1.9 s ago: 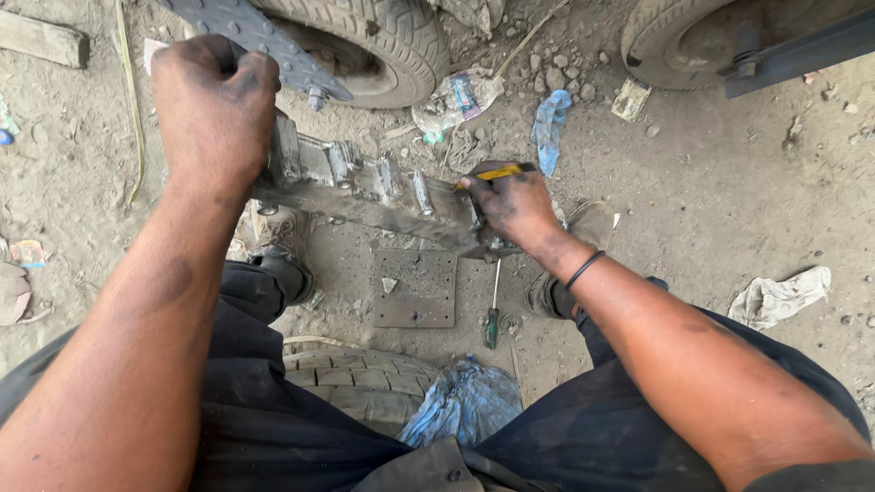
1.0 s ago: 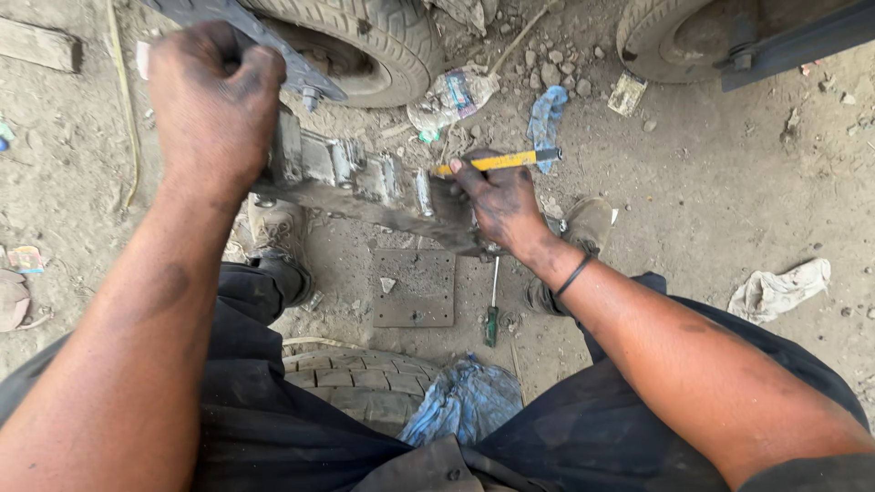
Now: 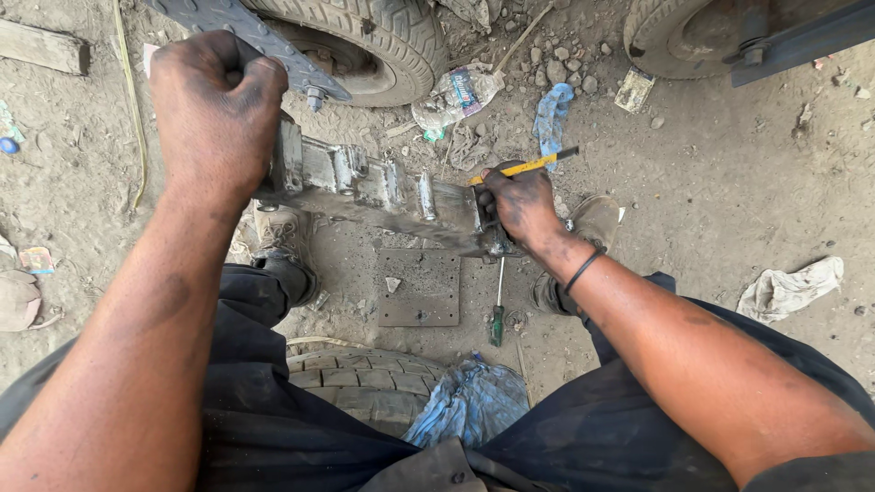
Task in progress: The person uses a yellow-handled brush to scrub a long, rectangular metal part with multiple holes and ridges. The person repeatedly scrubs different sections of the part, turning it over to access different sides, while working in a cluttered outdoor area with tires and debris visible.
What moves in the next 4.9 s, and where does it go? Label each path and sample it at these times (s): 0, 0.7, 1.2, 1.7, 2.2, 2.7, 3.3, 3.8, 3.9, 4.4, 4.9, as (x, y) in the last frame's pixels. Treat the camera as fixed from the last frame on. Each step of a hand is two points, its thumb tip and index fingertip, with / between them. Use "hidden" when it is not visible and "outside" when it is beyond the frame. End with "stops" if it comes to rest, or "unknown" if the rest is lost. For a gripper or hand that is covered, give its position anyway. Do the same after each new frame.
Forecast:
thin yellow scrubbing tool: (524, 167) (522, 174) (517, 167) (511, 161) (504, 166) (506, 166) (511, 161) (523, 162) (520, 160) (506, 166) (507, 167)
left hand: (253, 72)/(265, 88) (254, 68)/(264, 92) (255, 68)/(269, 98) (268, 63)/(265, 93) (266, 65)/(272, 86) (267, 65)/(274, 90) (270, 64)/(279, 88) (266, 67)/(268, 94) (259, 61)/(266, 84) (263, 64)/(268, 90) (264, 68)/(269, 91)
right hand: (480, 171)/(477, 181) (478, 177)/(475, 188) (484, 181)/(481, 191) (479, 174)/(485, 183) (476, 184)/(491, 202) (477, 184)/(487, 195) (488, 187)/(492, 189) (487, 177)/(486, 178) (485, 176)/(486, 192) (466, 173)/(463, 184) (462, 172)/(459, 186)

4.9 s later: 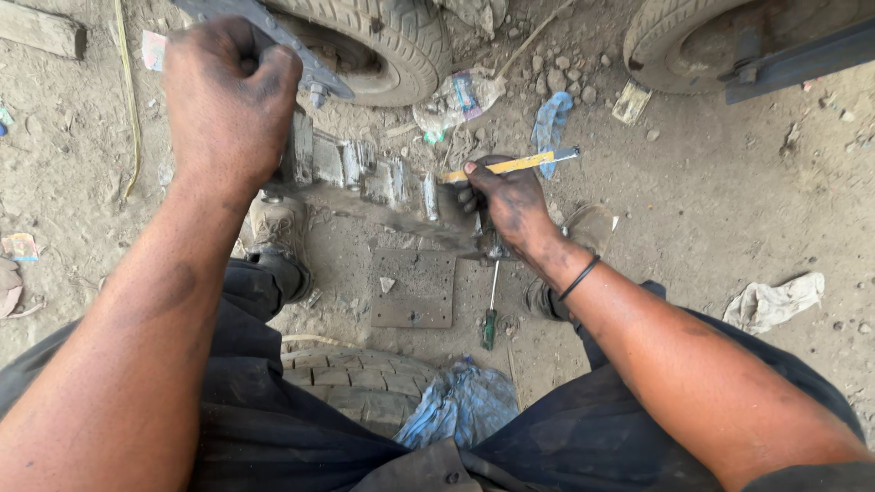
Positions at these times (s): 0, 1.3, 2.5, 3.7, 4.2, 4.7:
thin yellow scrubbing tool: (511, 165) (514, 168) (514, 169) (496, 175) (507, 177) (493, 174)
left hand: (271, 59)/(276, 82) (274, 65)/(280, 90) (275, 61)/(281, 86) (264, 63)/(272, 89) (252, 70)/(266, 84) (256, 67)/(269, 80)
right hand: (466, 170)/(463, 183) (472, 167)/(464, 178) (469, 172)/(467, 187) (453, 184)/(451, 194) (469, 187)/(469, 193) (460, 188)/(464, 205)

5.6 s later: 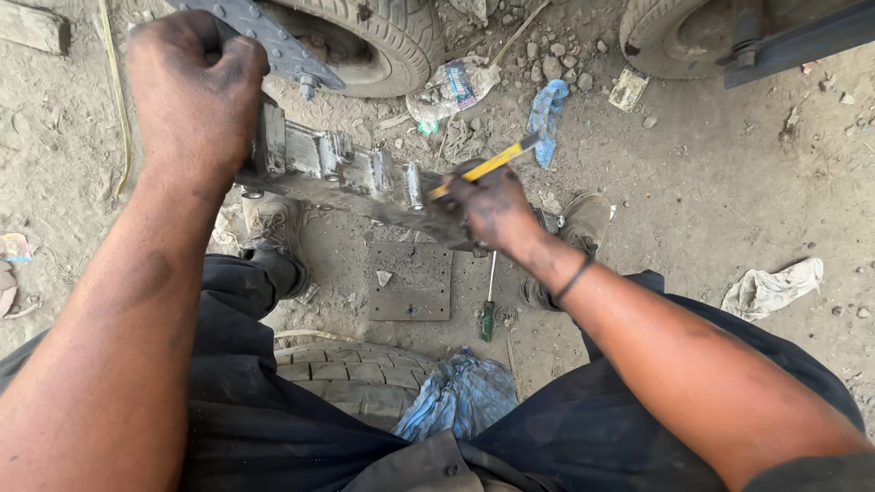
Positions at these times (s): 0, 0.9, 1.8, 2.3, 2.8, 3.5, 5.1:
long ridged metal part: (364, 186) (364, 188) (367, 191) (367, 188) (370, 191) (368, 192) (331, 158)
thin yellow scrubbing tool: (485, 167) (486, 172) (490, 175) (485, 176) (499, 172) (496, 174) (506, 152)
left hand: (241, 55)/(247, 73) (239, 61)/(246, 80) (232, 72)/(248, 87) (241, 56)/(237, 80) (229, 58)/(238, 82) (243, 52)/(249, 78) outside
right hand: (460, 191)/(461, 204) (461, 191)/(462, 203) (457, 194)/(464, 209) (452, 201)/(442, 187) (463, 189)/(466, 197) (471, 189)/(476, 191) (463, 180)/(461, 198)

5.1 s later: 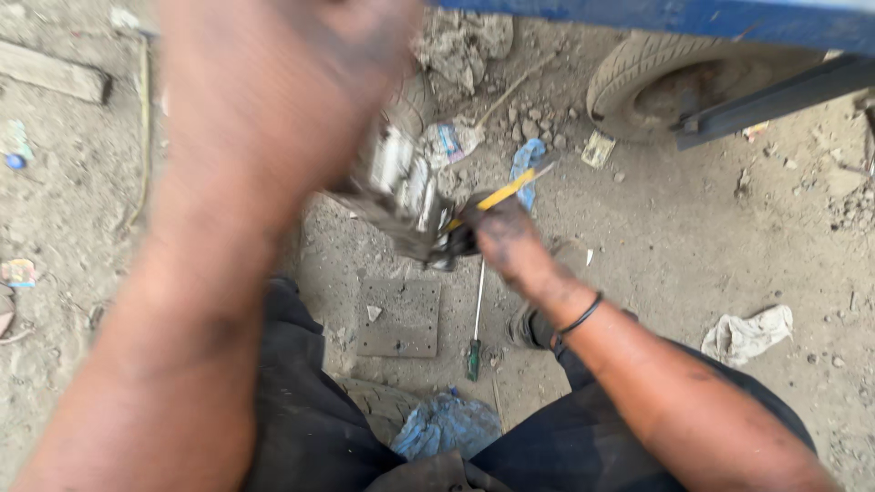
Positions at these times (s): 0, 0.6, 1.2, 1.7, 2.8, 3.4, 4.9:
long ridged metal part: (383, 175) (421, 176) (397, 152) (365, 125) (348, 151) (352, 163) (338, 190)
thin yellow scrubbing tool: (500, 194) (476, 194) (486, 198) (470, 194) (474, 169) (465, 169) (467, 156)
left hand: (375, 5)/(362, 19) outside/(402, 53) (415, 56)/(383, 40) (376, 10)/(342, 4) (353, 9)/(315, 15) (359, 7)/(315, 14) (380, 28)/outside
right hand: (464, 217)/(461, 232) (445, 209)/(443, 218) (453, 216)/(455, 219) (440, 209)/(436, 210) (443, 192)/(439, 204) (438, 186)/(433, 202) (438, 197)/(435, 204)

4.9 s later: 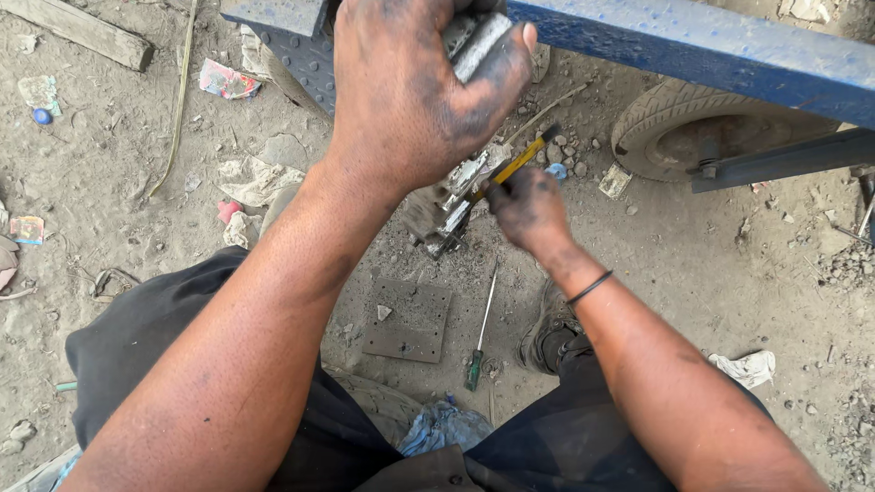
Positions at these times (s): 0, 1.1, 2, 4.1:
long ridged metal part: (451, 180) (457, 162) (461, 171) (465, 159)
thin yellow scrubbing tool: (515, 164) (518, 173) (512, 199) (511, 191)
left hand: (525, 43)/(492, 9) (496, 18)/outside (491, 5)/outside (478, 11)/outside
right hand: (482, 198)/(477, 205) (485, 196)/(478, 210) (486, 181)/(484, 185) (480, 198)/(472, 203)

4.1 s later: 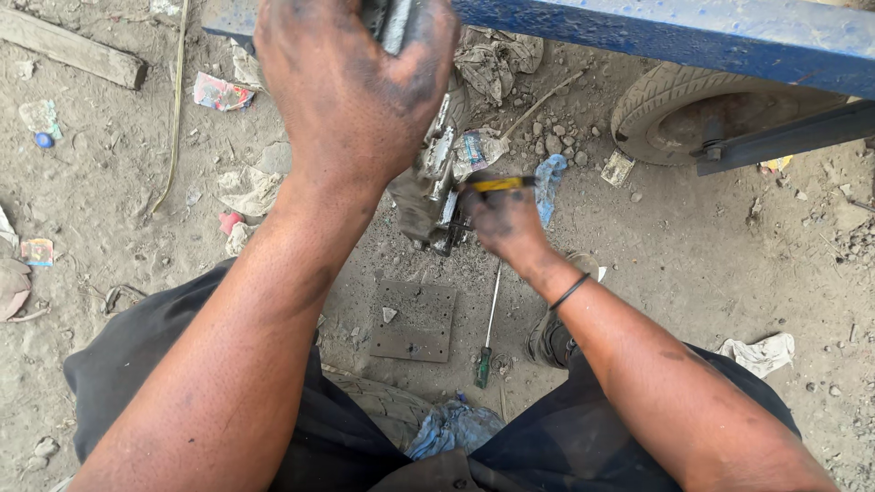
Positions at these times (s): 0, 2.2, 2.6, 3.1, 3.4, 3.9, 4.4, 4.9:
long ridged metal part: (429, 157) (390, 130) (381, 130) (375, 131) (377, 129) (387, 128) (421, 131) (423, 123)
left hand: (427, 3)/outside outside outside outside outside outside (409, 17)/outside (399, 3)/outside
right hand: (467, 195)/(460, 200) (462, 187)/(446, 203) (455, 189)/(441, 205) (452, 192)/(437, 205) (452, 188)/(438, 205) (450, 196)/(441, 208) (459, 192)/(459, 198) (459, 206)/(458, 213)

